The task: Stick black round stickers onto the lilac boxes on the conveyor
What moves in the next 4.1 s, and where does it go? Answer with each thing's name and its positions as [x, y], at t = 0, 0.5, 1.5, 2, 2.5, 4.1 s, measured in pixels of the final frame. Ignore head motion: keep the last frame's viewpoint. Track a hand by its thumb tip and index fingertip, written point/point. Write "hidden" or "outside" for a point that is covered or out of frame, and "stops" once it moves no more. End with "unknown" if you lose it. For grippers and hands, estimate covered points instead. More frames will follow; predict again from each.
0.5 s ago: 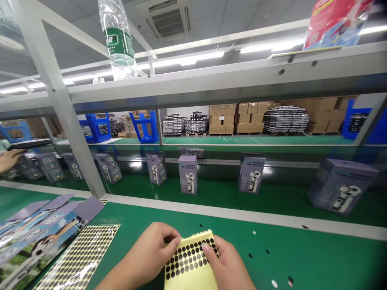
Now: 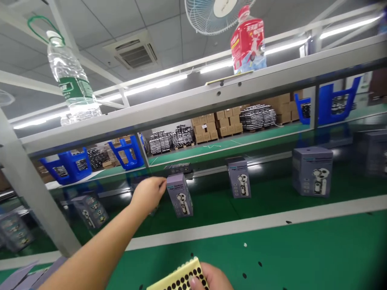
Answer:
partly used yellow sheet of black round stickers: outside [181, 287] outside [179, 278] [178, 283] [177, 287]

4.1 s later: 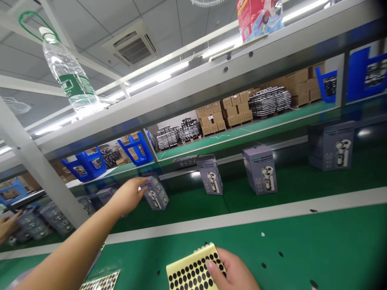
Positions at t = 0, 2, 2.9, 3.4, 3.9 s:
partly used yellow sheet of black round stickers: [195, 274] outside outside hidden hidden
left hand: [148, 189]/[151, 182] [183, 272]/[184, 260] [181, 266]/[186, 275] [115, 187]/[110, 192] [130, 227]/[137, 227]
right hand: [203, 257]/[198, 259] [204, 268]/[203, 275] [201, 283]/outside unknown

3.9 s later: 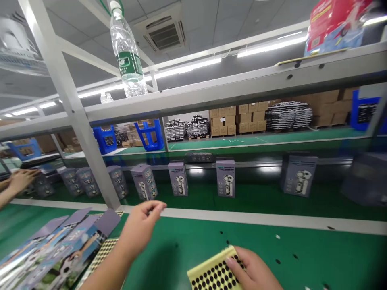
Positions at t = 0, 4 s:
left hand: [163, 202]/[165, 204] [209, 265]/[209, 281]

